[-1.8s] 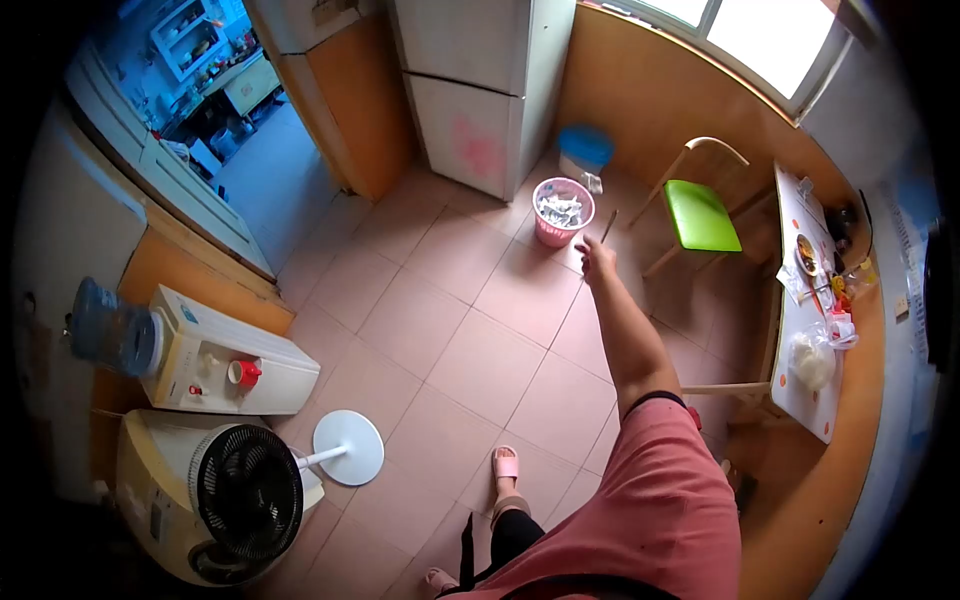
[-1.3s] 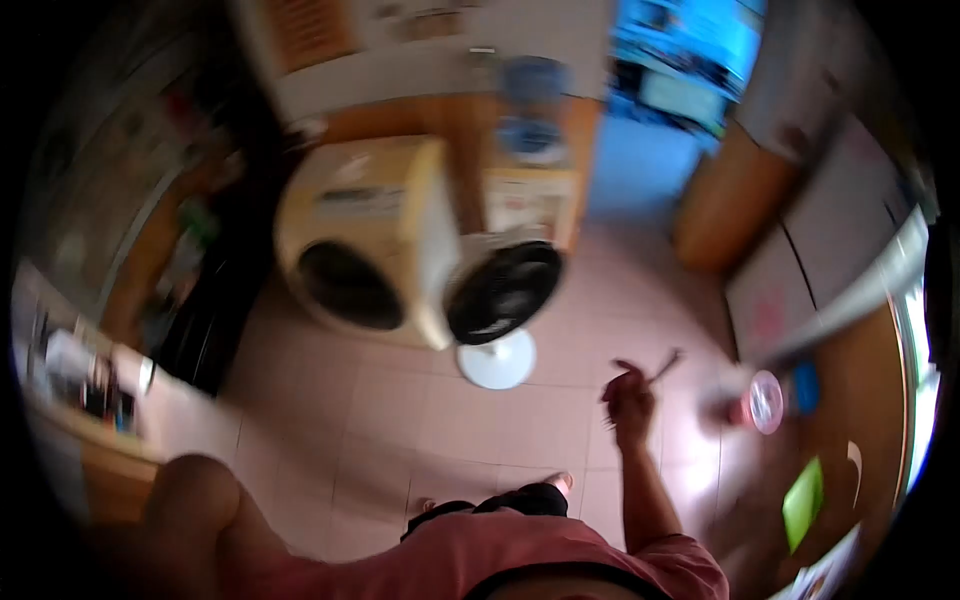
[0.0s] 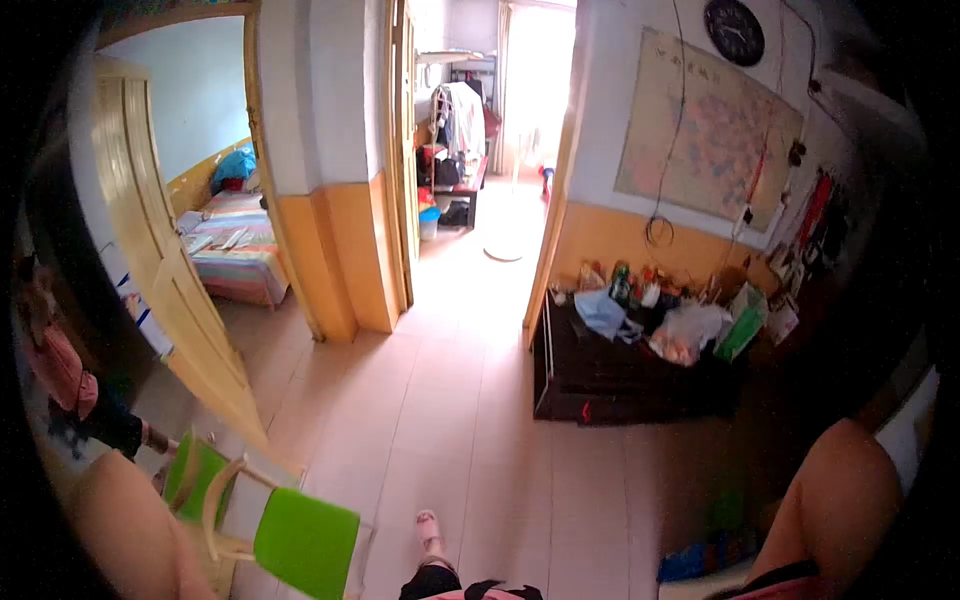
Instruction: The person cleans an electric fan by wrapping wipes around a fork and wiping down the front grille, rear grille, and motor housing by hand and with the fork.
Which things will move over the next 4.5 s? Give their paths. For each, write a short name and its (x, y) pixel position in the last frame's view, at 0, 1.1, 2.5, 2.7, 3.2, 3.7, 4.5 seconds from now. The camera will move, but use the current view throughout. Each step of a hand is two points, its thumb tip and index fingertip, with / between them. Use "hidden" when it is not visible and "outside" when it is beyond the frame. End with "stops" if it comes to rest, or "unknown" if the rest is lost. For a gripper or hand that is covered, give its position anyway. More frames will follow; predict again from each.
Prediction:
metal fork: hidden (518, 145) (499, 139) (495, 131) (494, 141) (497, 158) (495, 157)
left hand: (379, 510)/(388, 473) (393, 119)/(396, 108) (454, 149)/(455, 151) (461, 141)/(462, 142) (481, 149)/(482, 151) (474, 171)/(474, 173) (472, 162)/(472, 163)
right hand: (591, 453)/(572, 454) (513, 137)/(504, 146) (497, 136)/(490, 142) (491, 128)/(490, 133) (492, 139)/(492, 143) (500, 157)/(495, 160) (497, 156)/(494, 160)

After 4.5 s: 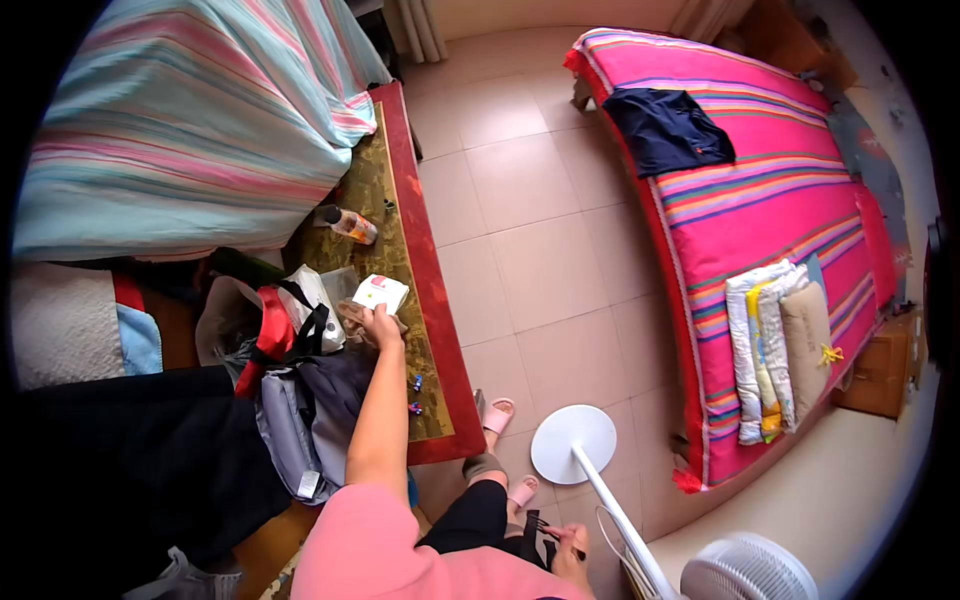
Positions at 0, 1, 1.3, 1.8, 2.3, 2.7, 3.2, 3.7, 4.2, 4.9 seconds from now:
wet wipes pack with flip lid: (379, 295) outside outside outside outside outside stops
left hand: (382, 305)/(381, 301) outside outside outside outside outside outside outside outside outside
right hand: (567, 532)/(554, 532) outside outside outside outside outside outside outside outside outside

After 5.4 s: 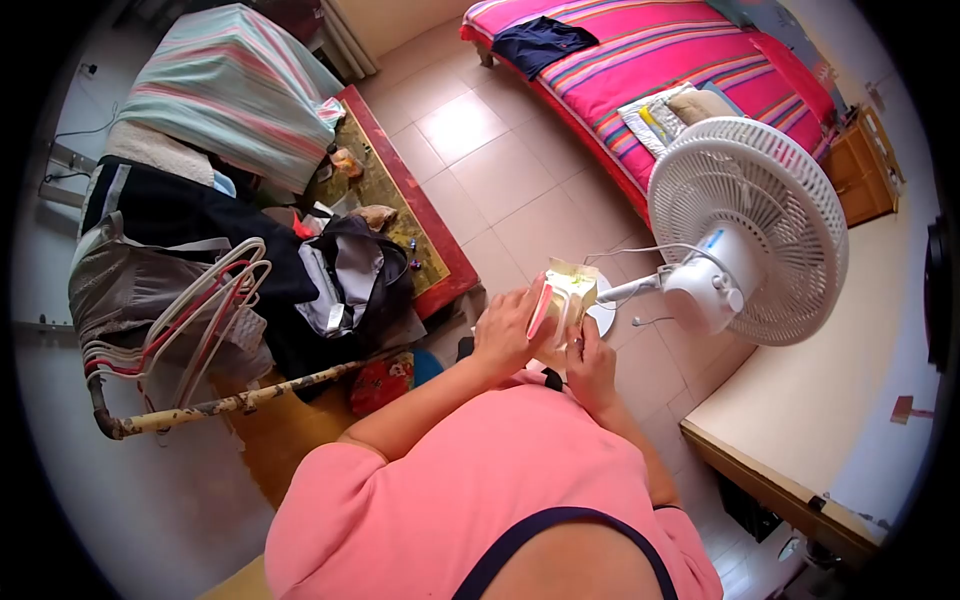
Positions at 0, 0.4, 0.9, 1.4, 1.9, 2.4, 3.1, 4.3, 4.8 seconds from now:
metal fork: hidden hidden (543, 315) (551, 285) (561, 248) (572, 201) (614, 215) (713, 314) (713, 310)
wet wipes pack with flip lid: (562, 307) (495, 280) (433, 259) (444, 271) stops
white wet wipe: hidden hidden hidden (530, 247) (545, 204) (590, 239) (611, 272) (789, 209) (774, 253)
left hand: (557, 324)/(536, 277) (490, 279)/(491, 283) (442, 274)/(432, 254) (516, 218)/(529, 225) (550, 196)/(557, 191) (570, 203)/(583, 229) (616, 228)/(621, 240) (706, 327)/(729, 265) (706, 321)/(727, 261)
right hand: (570, 334)/(575, 332) (492, 309)/(495, 287) (533, 304)/(533, 302) (535, 257)/(539, 258) (603, 267)/(589, 267) (549, 268)/(565, 247) (643, 288)/(647, 289) (787, 256)/(787, 217) (778, 285)/(774, 249)

